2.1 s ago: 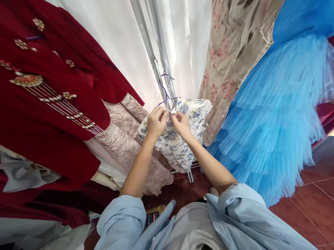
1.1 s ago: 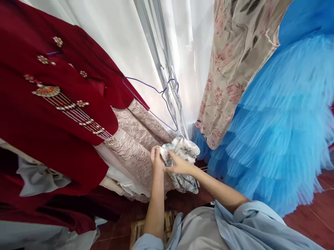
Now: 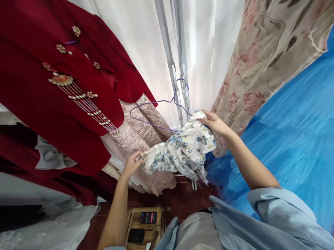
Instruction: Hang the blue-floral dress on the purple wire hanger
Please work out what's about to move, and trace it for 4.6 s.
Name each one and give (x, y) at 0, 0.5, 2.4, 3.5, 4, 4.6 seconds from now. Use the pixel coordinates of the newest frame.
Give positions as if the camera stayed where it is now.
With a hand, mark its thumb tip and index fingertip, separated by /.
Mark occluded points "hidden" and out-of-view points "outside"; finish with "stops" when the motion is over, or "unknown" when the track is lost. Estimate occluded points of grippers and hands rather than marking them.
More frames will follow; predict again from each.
blue-floral white dress: (183, 151) (186, 137) (180, 145) (183, 143) (185, 147) (186, 145)
left hand: (144, 159)/(144, 158) (153, 104)/(150, 98) (177, 164)/(183, 163) (192, 177)/(191, 174) (189, 176)/(187, 173) (183, 107)/(184, 108)
right hand: (196, 120)/(194, 119) (209, 109)/(210, 111) (186, 165)/(186, 165) (181, 107)/(180, 112) (182, 113)/(182, 120) (183, 107)/(183, 116)

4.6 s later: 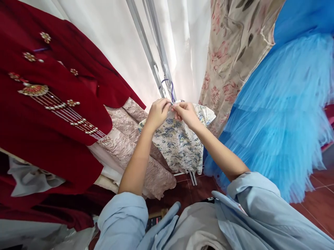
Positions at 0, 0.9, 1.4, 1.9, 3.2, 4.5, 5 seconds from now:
blue-floral white dress: (179, 139) (184, 143) (192, 176) (206, 161) (175, 134) (139, 180) (174, 157)
right hand: (170, 104)/(172, 112) (171, 153)/(171, 144) (187, 161)/(188, 163) (204, 127)/(204, 129) (193, 102)/(200, 107) (204, 180)/(195, 172) (201, 181)/(198, 179)

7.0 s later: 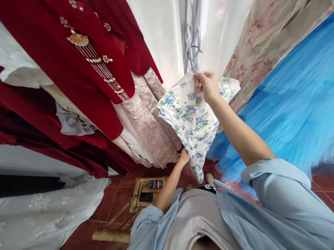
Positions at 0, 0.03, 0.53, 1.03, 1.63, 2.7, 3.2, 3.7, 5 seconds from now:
blue-floral white dress: (194, 118) (193, 119) (198, 115) (193, 105) (209, 117) (221, 142) (201, 119) (189, 107) (197, 118)
left hand: (193, 148)/(191, 145) (190, 146)/(188, 143) (197, 81)/(198, 81) (171, 71)/(172, 74) (184, 122)/(183, 123) (205, 141)/(204, 142) (164, 127)/(165, 130) (164, 75)/(156, 60) unknown
right hand: (197, 70)/(194, 78) (196, 72)/(194, 80) (196, 83)/(198, 89) (193, 121)/(197, 125) (185, 133)/(185, 120) (236, 114)/(237, 116) (214, 81)/(213, 85) (213, 80)/(215, 86) (232, 122)/(228, 128)

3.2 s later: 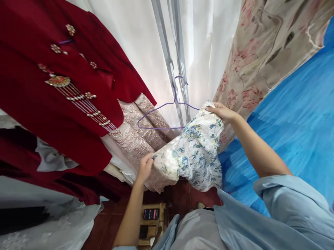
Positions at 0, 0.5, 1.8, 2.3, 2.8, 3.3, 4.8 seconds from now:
blue-floral white dress: (194, 149) (180, 136) (188, 152) (183, 147) (179, 143) (183, 141) (186, 145)
left hand: (154, 158)/(156, 161) (152, 105)/(144, 91) unknown
right hand: (204, 110)/(204, 111) (204, 108)/(207, 112) (228, 159)/(224, 164) (202, 174)/(200, 174) (178, 174)/(181, 171) (185, 172)/(187, 174) (181, 117)/(186, 123)

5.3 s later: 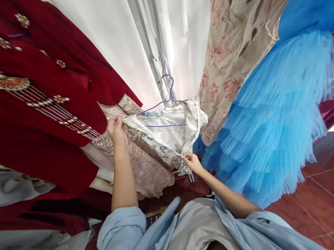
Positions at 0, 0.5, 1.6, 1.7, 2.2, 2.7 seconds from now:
blue-floral white dress: (170, 135) (188, 138) (197, 158) (194, 152) (197, 147) (199, 149)
purple wire hanger: (167, 110) (167, 110) (167, 110) (167, 110) (183, 104) (185, 100)
left hand: (119, 116)/(119, 117) (147, 148)/(151, 144) (149, 157)/(150, 156) (145, 148)/(147, 149) (162, 131)/(162, 135) (169, 131)/(167, 137)
right hand: (180, 156)/(184, 160) (165, 158)/(163, 138) (225, 123)/(223, 125) (222, 123)/(220, 124) (232, 130)/(230, 131) (227, 129)/(226, 130)

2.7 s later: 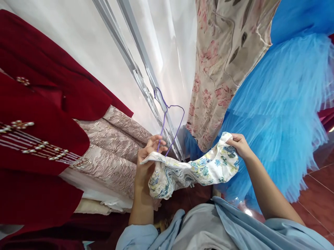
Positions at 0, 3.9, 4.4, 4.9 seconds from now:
blue-floral white dress: (193, 170) (171, 160) (165, 169) (170, 164)
purple wire hanger: (170, 124) (137, 140) stops
right hand: (224, 142)/(222, 142) (182, 185)/(186, 192) (157, 128)/(160, 135) (159, 130)/(161, 135)

